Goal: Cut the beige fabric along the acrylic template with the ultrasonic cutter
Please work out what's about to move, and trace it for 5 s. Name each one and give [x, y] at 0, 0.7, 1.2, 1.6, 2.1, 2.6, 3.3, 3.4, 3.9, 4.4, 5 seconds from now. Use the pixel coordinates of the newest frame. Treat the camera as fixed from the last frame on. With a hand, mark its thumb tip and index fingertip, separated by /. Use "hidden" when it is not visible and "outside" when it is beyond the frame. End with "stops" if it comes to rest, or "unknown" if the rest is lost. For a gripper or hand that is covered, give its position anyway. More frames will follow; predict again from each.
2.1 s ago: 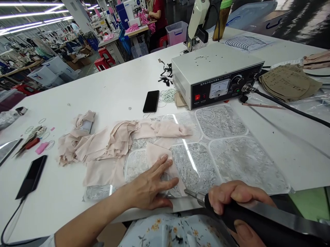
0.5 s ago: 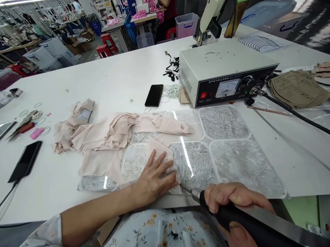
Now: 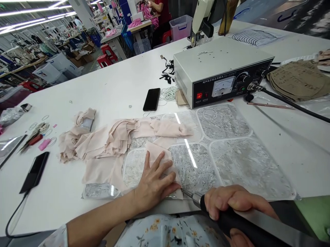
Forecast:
black handheld ultrasonic cutter: [260, 233] [253, 226] [252, 221] [249, 219] [245, 210] [242, 205] [237, 192] [235, 190] [229, 186] [227, 185] [224, 182]
right hand: [237, 221]/[237, 211] [229, 210]/[234, 203] [221, 202]/[225, 197] [217, 201]/[222, 204] [217, 193]/[221, 191] [213, 187]/[218, 186] [206, 176]/[211, 178] [205, 174]/[211, 175] [201, 171]/[206, 170] [199, 171]/[205, 172] [197, 167]/[203, 167]

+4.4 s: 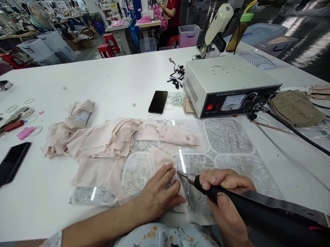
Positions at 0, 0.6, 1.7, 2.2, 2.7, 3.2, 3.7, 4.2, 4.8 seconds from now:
black handheld ultrasonic cutter: [254, 209] [251, 206] [305, 245] outside outside outside outside [307, 238] [308, 233]
single beige fabric piece: [165, 176] [166, 175] [165, 177] [157, 171] [163, 183] [161, 193] [164, 192] [164, 196] [167, 193]
left hand: [186, 200]/[178, 186] [185, 198]/[178, 185] [173, 182]/[174, 177] [161, 158]/[158, 162] [164, 176]/[166, 173] [180, 184]/[177, 180] [180, 176]/[187, 176] [179, 182]/[188, 181] [181, 177]/[189, 180]
right hand: [218, 188]/[227, 191] [216, 184]/[225, 185] [271, 223]/[271, 217] [263, 236]/[271, 230] [282, 234]/[291, 224] [271, 220]/[272, 206] [286, 221]/[291, 211] [274, 211]/[276, 198] [275, 211]/[278, 198]

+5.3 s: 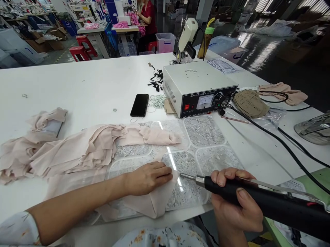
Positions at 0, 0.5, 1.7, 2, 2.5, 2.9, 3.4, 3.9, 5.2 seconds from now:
right hand: [239, 189]/[239, 178] [237, 189]/[238, 178] [237, 189]/[238, 178] [237, 188]/[238, 178] [241, 192]/[241, 180] [237, 190]/[238, 180] [237, 190]/[238, 179] [238, 191]/[240, 179] [237, 190]/[238, 184]

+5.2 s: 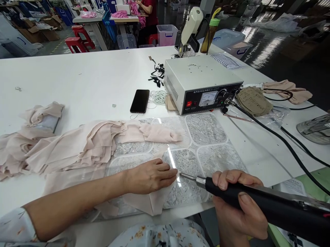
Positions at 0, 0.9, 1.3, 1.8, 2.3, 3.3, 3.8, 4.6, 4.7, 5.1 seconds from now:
black handheld ultrasonic cutter: [261, 203] [270, 214] [277, 229] [280, 233] [278, 237] [272, 226] [277, 234] [283, 240] [281, 240] [279, 240]
single beige fabric piece: [151, 196] [151, 195] [151, 192] [152, 187] [152, 186] [152, 186] [153, 185] stops
left hand: [169, 181]/[176, 178] [167, 186]/[175, 183] [167, 191]/[175, 185] [166, 193]/[176, 184] [166, 192]/[176, 186] [166, 192]/[176, 185] [166, 192]/[178, 186] stops
right hand: [242, 191]/[242, 185] [241, 197]/[244, 190] [246, 209]/[247, 205] [248, 214]/[248, 208] [250, 221]/[250, 215] [246, 211]/[247, 204] [251, 216]/[251, 209] [251, 218]/[253, 213] [250, 219]/[251, 214] [250, 220]/[254, 215]

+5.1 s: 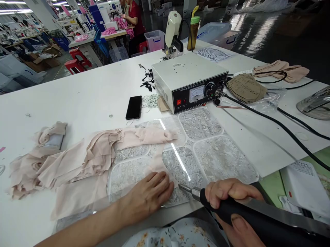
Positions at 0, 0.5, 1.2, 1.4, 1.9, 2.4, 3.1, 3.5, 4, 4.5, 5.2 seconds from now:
black handheld ultrasonic cutter: [261, 222] [260, 222] [256, 217] [249, 213] [246, 209] [242, 207] [235, 199] [233, 196] [228, 191] [224, 188] [218, 185]
right hand: [235, 206]/[238, 201] [236, 207]/[236, 205] [233, 203]/[234, 198] [224, 198]/[227, 193] [218, 194]/[222, 195] [218, 194]/[221, 192] [213, 187]/[216, 183] [208, 182]/[211, 181] [203, 180]/[206, 176] unknown

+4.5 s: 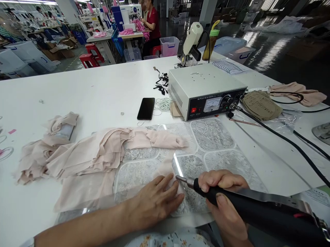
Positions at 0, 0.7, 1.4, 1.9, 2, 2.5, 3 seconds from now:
black handheld ultrasonic cutter: [250, 207] [243, 202] [268, 233] [269, 232] [267, 230] [271, 236] outside
single beige fabric piece: [162, 191] [162, 191] [163, 200] [161, 198] [160, 198] stops
left hand: [175, 202]/[183, 195] [174, 201]/[182, 195] [164, 192]/[174, 188] [166, 185]/[172, 182] [166, 185]/[174, 182] [169, 182]/[176, 182] [168, 183]/[169, 182]

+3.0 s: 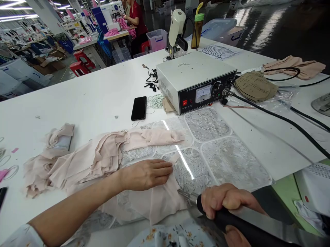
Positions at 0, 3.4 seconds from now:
black handheld ultrasonic cutter: [258, 231] [253, 245]
left hand: [166, 179]/[168, 179] [173, 188]/[168, 183]
right hand: [229, 216]/[232, 214] outside/[236, 242]

